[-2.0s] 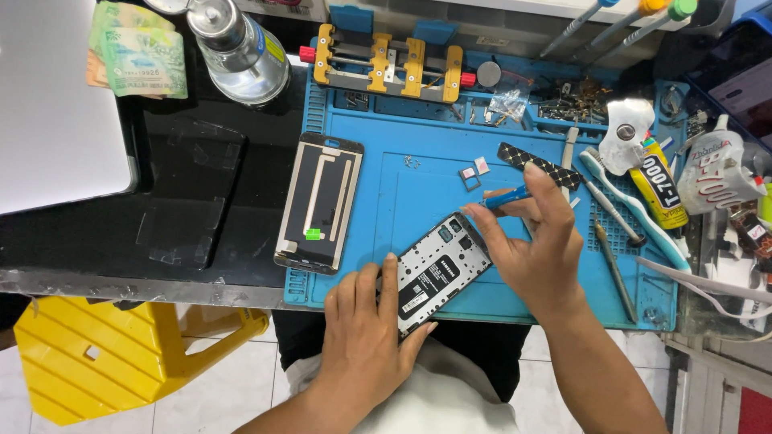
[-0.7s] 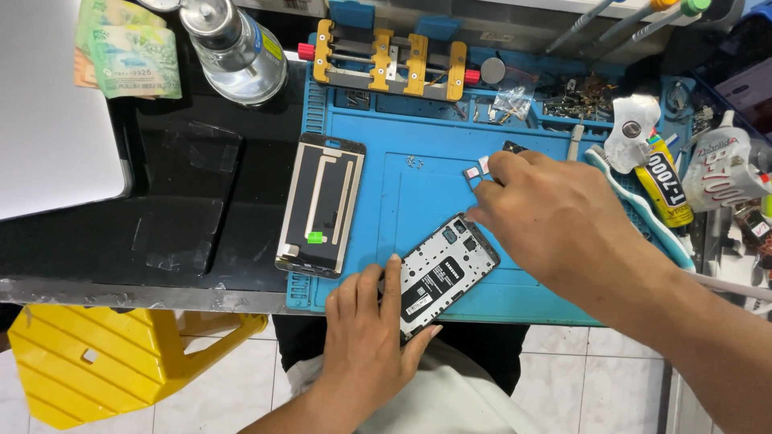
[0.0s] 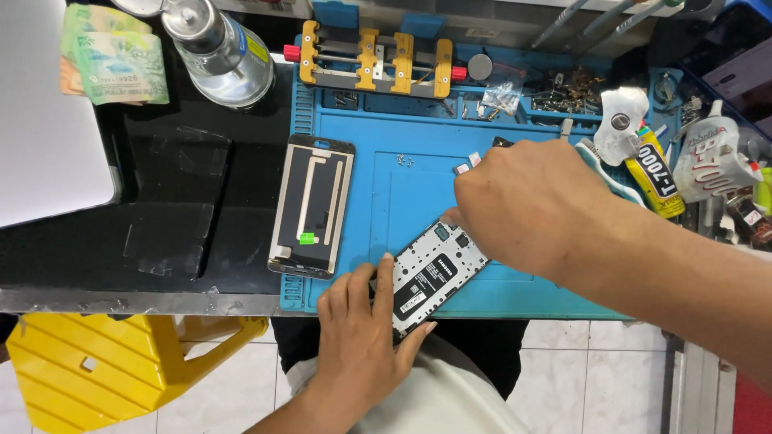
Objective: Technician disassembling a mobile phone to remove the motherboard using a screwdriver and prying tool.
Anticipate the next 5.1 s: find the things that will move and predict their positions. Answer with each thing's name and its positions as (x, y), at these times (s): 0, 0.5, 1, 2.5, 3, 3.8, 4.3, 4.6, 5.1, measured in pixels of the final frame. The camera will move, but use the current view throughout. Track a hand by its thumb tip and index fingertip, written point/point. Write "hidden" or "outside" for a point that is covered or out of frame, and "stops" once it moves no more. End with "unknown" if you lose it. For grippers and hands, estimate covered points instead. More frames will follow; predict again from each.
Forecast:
right hand: (449, 211)/(492, 211) (462, 210)/(510, 218) (498, 201)/(487, 214) (494, 206)/(503, 220) (476, 205)/(497, 207) (473, 206)/(492, 206) (462, 205)/(501, 214) (478, 212)/(507, 220) (477, 210)/(505, 219)

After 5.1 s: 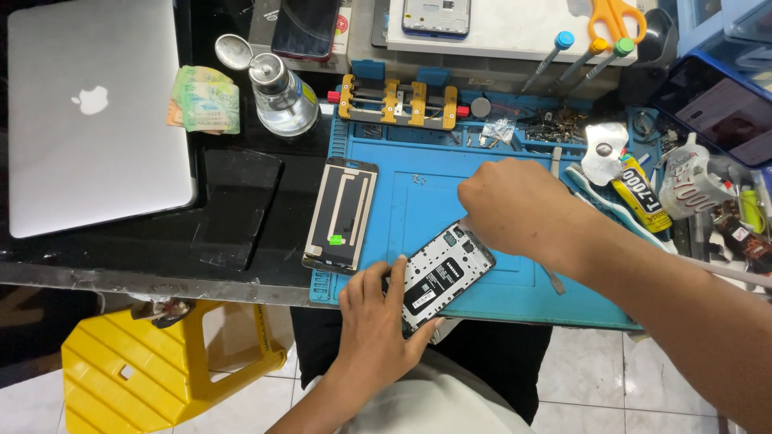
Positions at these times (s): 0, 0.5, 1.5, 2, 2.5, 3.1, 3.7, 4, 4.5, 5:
right hand: (475, 216)/(498, 224) (488, 217)/(492, 226) (494, 209)/(501, 222) (472, 216)/(500, 224) (471, 219)/(495, 223) (462, 205)/(490, 205) (469, 214)/(474, 194) (491, 207)/(494, 223) (473, 214)/(499, 221) (502, 212)/(478, 205)

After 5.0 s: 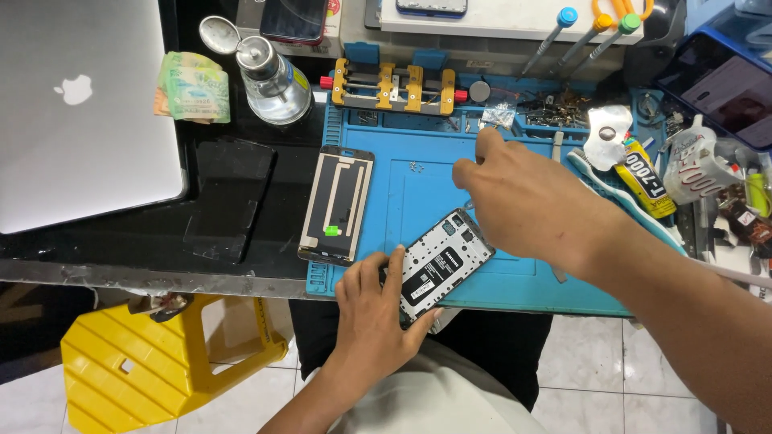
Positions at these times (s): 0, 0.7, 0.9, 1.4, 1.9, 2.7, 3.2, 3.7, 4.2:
right hand: (500, 199)/(475, 192) (460, 199)/(496, 207) (471, 205)/(484, 199) (469, 205)/(487, 205) (469, 202)/(490, 204) (463, 204)/(496, 205) (462, 202)/(494, 208) (459, 201)/(499, 206) (462, 202)/(489, 207)

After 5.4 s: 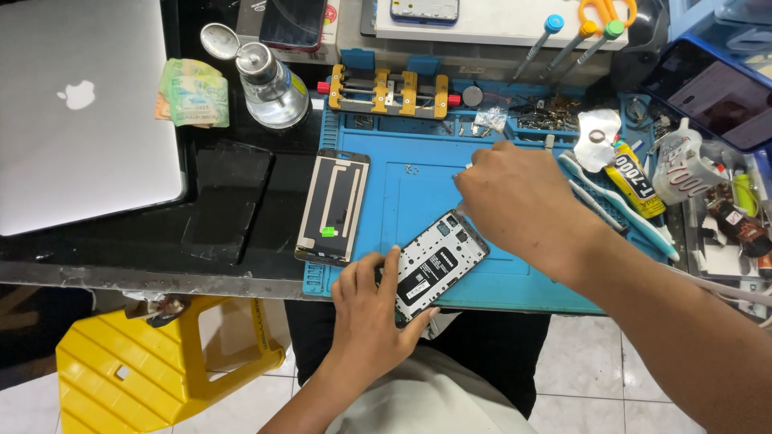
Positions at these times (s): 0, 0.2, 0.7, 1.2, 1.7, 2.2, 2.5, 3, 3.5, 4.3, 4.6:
blue precision screwdriver: hidden hidden hidden hidden hidden (475, 178) (475, 192) (447, 215) (439, 220) (403, 153) (422, 146)
right hand: (464, 205)/(482, 203) (462, 203)/(485, 205) (464, 206)/(484, 204) (486, 196)/(477, 200) (488, 201)/(469, 204) (506, 197)/(494, 174) (478, 211)/(476, 198) (465, 215)/(462, 205) (464, 219)/(464, 207) (416, 160)/(416, 156) (434, 158)/(435, 147)

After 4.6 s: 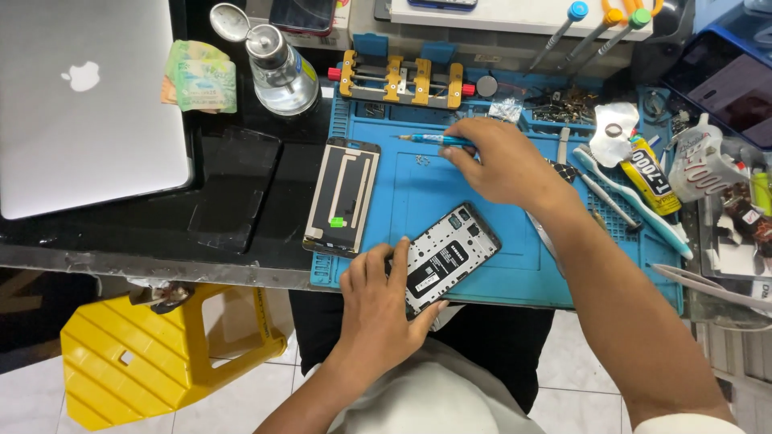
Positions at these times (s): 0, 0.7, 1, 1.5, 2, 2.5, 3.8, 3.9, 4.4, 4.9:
opened phone body with battery: (445, 258) (449, 238) (460, 221) (460, 226) (453, 231) (460, 250) stops
blue precision screwdriver: (442, 140) (537, 196) (543, 167) stops
flat metal prying tool: (568, 254) (568, 254) (568, 254) (568, 254) (568, 254) (554, 209) (609, 170) (606, 186) (609, 188) (618, 188)
left hand: (442, 304)/(403, 243) (422, 283)/(421, 217) (431, 247)/(424, 200) (428, 224)/(419, 210) (423, 223)/(419, 209) (435, 236)/(428, 219) (464, 239)/(439, 213) (465, 244)/(439, 218) stops
right hand: (445, 152)/(446, 140) (537, 205)/(540, 191) (510, 220)/(506, 201) (510, 232)/(510, 217) (557, 214)/(561, 190) (543, 229)/(547, 218) (592, 206)/(597, 192) (587, 222)/(599, 215) (568, 233)/(597, 226) (552, 228)/(576, 226)

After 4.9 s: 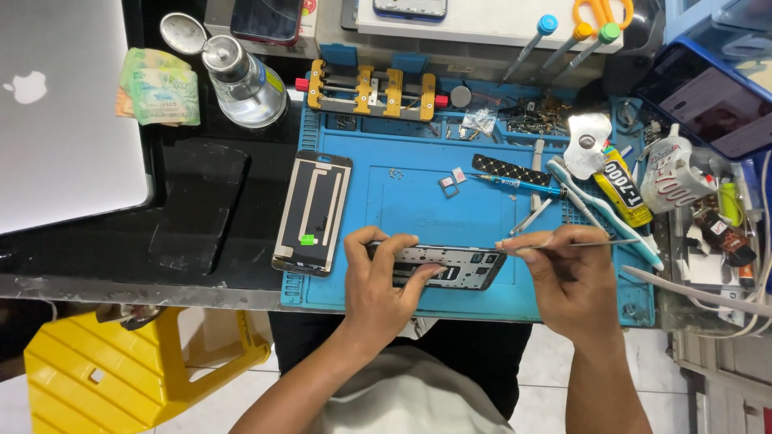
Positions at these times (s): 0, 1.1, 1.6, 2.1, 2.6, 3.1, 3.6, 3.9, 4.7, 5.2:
flat metal prying tool: (572, 246) (573, 287) (580, 275) (559, 268) (512, 310) (551, 268) (555, 291) (577, 279) (503, 296) (492, 290)
right hand: (525, 248)/(549, 247) (522, 266)/(545, 277) (564, 271)/(591, 273) (511, 262)/(530, 263) (472, 278)/(475, 289) (500, 257)/(508, 267) (507, 276)/(503, 279) (531, 273)/(547, 272) (457, 272)/(459, 281) (443, 264)/(437, 273)

